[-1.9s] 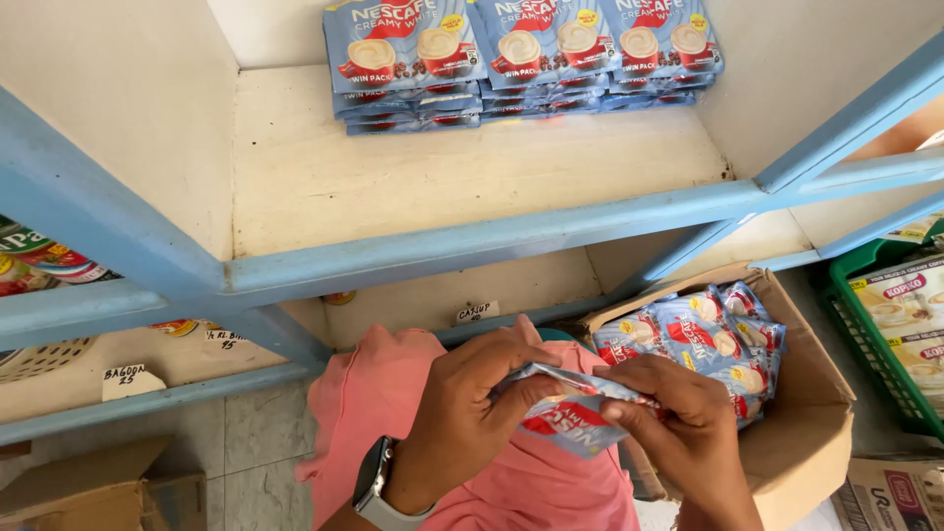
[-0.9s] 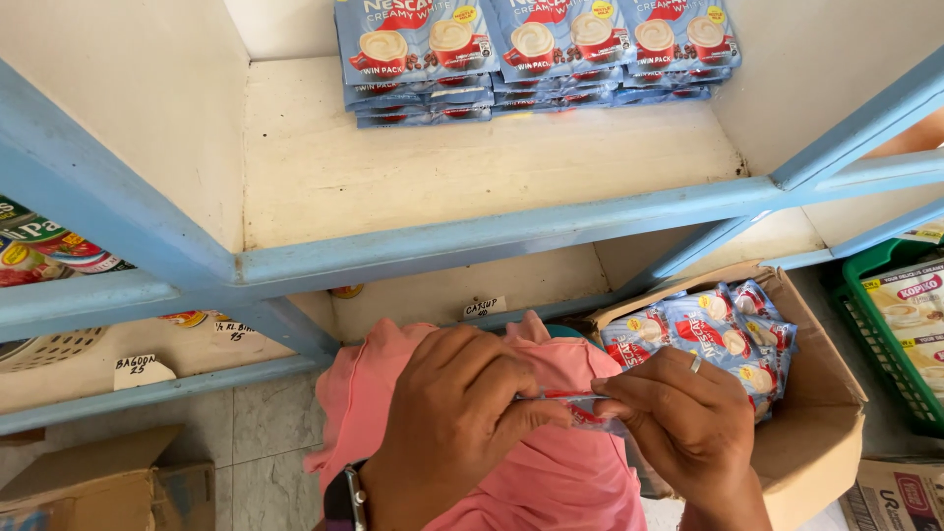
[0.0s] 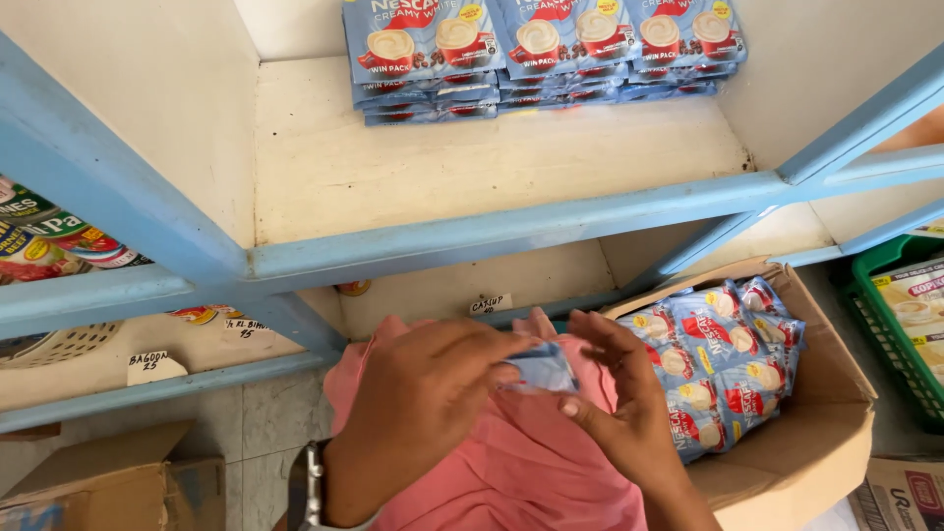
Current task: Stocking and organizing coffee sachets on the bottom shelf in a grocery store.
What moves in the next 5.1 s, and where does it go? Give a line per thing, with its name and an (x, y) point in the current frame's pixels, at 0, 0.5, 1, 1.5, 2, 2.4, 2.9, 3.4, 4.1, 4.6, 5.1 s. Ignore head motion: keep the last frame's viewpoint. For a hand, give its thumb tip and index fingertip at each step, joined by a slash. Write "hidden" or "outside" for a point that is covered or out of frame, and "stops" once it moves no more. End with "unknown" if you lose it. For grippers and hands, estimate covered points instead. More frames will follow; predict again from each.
blue Nescafe sachet bundle: (540, 369) (578, 370) (602, 363) (540, 300) (340, 207) (355, 125) outside outside outside outside outside
left hand: (506, 373)/(519, 335) (533, 379)/(538, 321) (563, 390)/(542, 286) (496, 339)/(508, 279) (363, 278)/(334, 216) (383, 230)/(367, 177) (625, 37)/outside (691, 28)/(695, 17) (678, 15)/outside (647, 8)/outside (655, 13)/outside
right hand: (559, 382)/(593, 314) (620, 376)/(611, 341) (644, 368)/(637, 343) (585, 367)/(639, 282) (428, 203)/(417, 187) (457, 166)/(443, 132) (728, 15)/outside (721, 30)/outside outside outside outside

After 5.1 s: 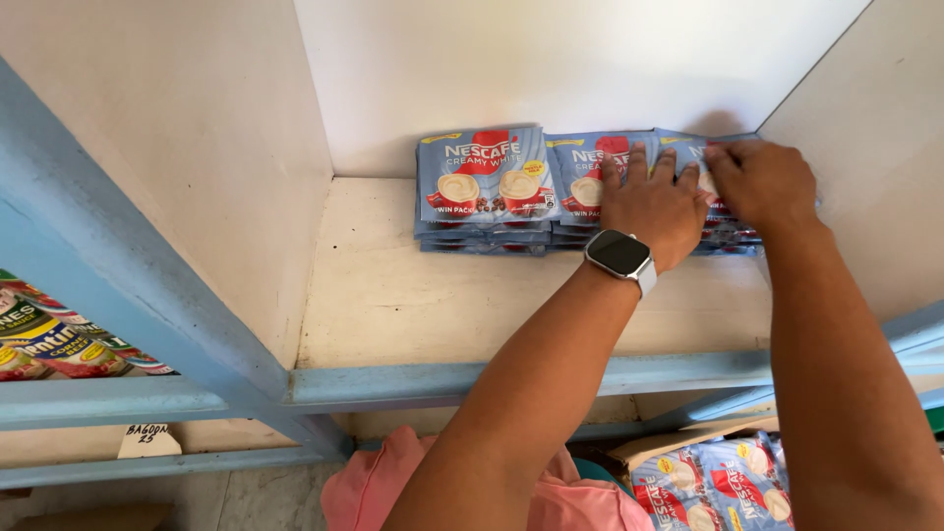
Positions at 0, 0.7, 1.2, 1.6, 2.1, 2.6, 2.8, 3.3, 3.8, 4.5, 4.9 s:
blue Nescafe sachet bundle: (714, 174) (727, 170) (725, 170) (756, 182) stops
blue Nescafe sachet bundle: hidden hidden hidden hidden hidden outside (733, 530) (804, 530) outside outside outside
left hand: (708, 196)/(691, 165) (739, 218)/(721, 160) (754, 216)/(753, 158) (777, 205)/(768, 150) (894, 522)/(898, 483) outside outside outside/(788, 515) outside outside outside/(602, 523)
right hand: (722, 140)/(727, 146) (768, 148)/(757, 128) (796, 189)/(754, 150) (876, 459)/(842, 366) outside/(698, 508) (729, 521)/(790, 517) (735, 527)/outside outside outside outside outside

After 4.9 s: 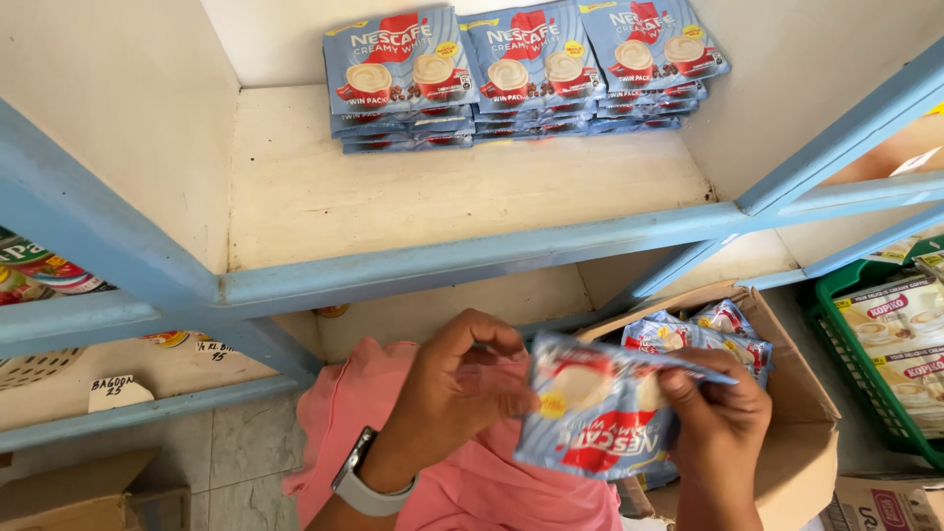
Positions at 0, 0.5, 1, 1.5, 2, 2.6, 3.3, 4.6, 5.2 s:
blue Nescafe sachet bundle: (605, 406) (530, 354) (583, 384) (588, 390) (644, 221) (535, 31) (520, 33) (535, 19) (553, 79)
left hand: (536, 404)/(516, 351) (500, 329)/(511, 298) (548, 390)/(550, 354) (550, 369)/(542, 357) (569, 239)/(599, 215) (497, 19)/(494, 7) (502, 12)/(495, 6) (524, 102)/(558, 31) (755, 297)/(764, 283)
right hand: (663, 376)/(673, 361) (579, 390)/(587, 373) (613, 389)/(612, 366) (607, 401)/(613, 362) (663, 278)/(705, 217) (584, 46)/(602, 32) (541, 13)/outside outside (686, 439)/(685, 428)

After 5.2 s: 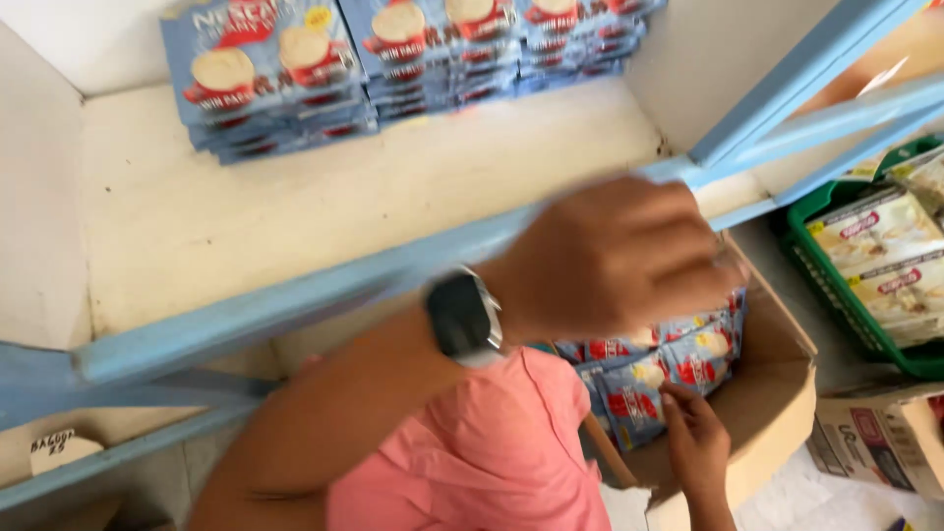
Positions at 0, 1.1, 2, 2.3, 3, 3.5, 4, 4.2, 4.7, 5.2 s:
blue Nescafe sachet bundle: (649, 395) (663, 377) (597, 364) (573, 372) (553, 352) (532, 161) (532, 144) (525, 136) (530, 134) (595, 123)
left hand: (713, 290)/(721, 274) (617, 361)/(619, 358) (567, 379)/(569, 346) (549, 403)/(552, 373) (502, 407)/(485, 334) (497, 186)/(502, 154) (489, 176)/(481, 138) (489, 181)/(483, 147) (493, 190)/(492, 175) (492, 194)/(489, 180)
right hand: (668, 399)/(667, 386) (704, 349)/(707, 341) (682, 382)/(661, 336) (628, 371)/(621, 341) (574, 379)/(589, 340) (597, 155)/(620, 103) (510, 216)/(491, 163) (513, 194)/(502, 153) (489, 169)/(468, 137) (564, 161)/(543, 126)

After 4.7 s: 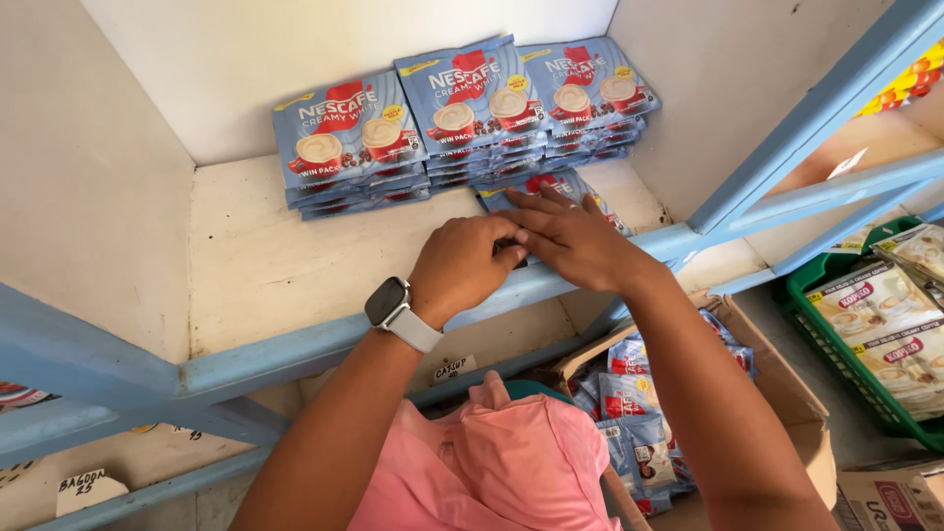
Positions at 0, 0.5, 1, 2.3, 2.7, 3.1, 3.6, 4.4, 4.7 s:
blue Nescafe sachet bundle: (550, 209) (600, 201) (596, 202) (603, 195) (603, 195) (611, 192) (612, 205) (617, 193) (617, 193)
blue Nescafe sachet bundle: hidden hidden hidden hidden hidden hidden (660, 400) (662, 387) (661, 377)
left hand: (523, 253)/(522, 241) (523, 255)/(519, 245) (552, 233)/(545, 210) (587, 240)/(572, 209) (586, 239)/(575, 204) (588, 242)/(578, 202) (609, 246)/(593, 239) (627, 400)/(623, 402) (621, 409)/(620, 409)
right hand: (519, 236)/(501, 211) (579, 231)/(560, 204) (597, 217)/(594, 191) (590, 211)/(593, 175) (586, 216)/(592, 173) (614, 212)/(631, 158) (645, 406)/(654, 371) (676, 392)/(677, 357) (680, 386)/(690, 363)

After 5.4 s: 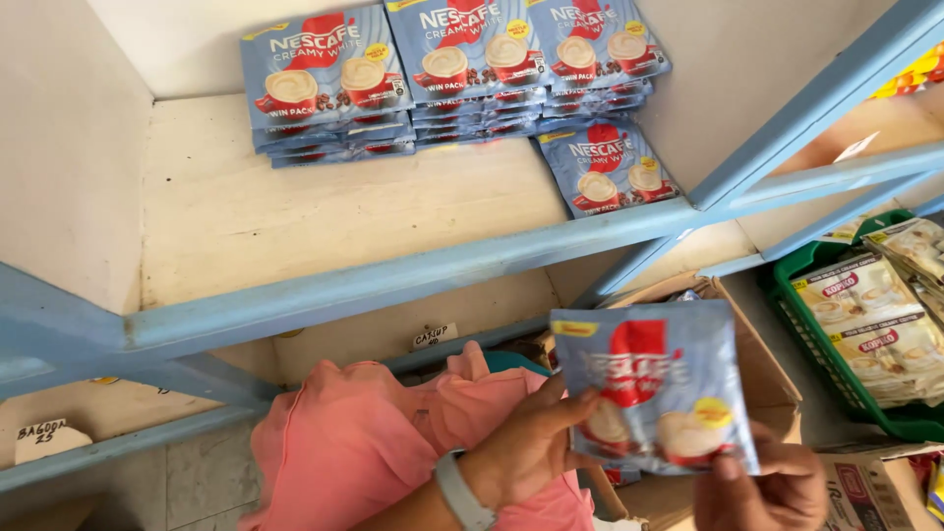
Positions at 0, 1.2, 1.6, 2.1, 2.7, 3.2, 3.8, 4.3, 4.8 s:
blue Nescafe sachet bundle: (652, 386) (551, 398) (632, 128) (600, 147) (588, 145) (594, 151) (589, 151) (593, 165) (594, 163)
left hand: (596, 395)/(595, 367) (506, 423)/(534, 374) (588, 174)/(611, 110) (583, 182)/(600, 129) (578, 186)/(593, 145) (566, 186)/(570, 129) (574, 180)/(564, 125) (583, 182)/(574, 153) (574, 183)/(562, 134)
right hand: (727, 445)/(743, 465) (580, 441)/(604, 335) (681, 161)/(727, 108) (610, 121)/(603, 108) (601, 146)/(594, 125) (594, 154)/(579, 117) (600, 135)/(583, 116) (597, 153)/(583, 140) (600, 136)/(604, 129)

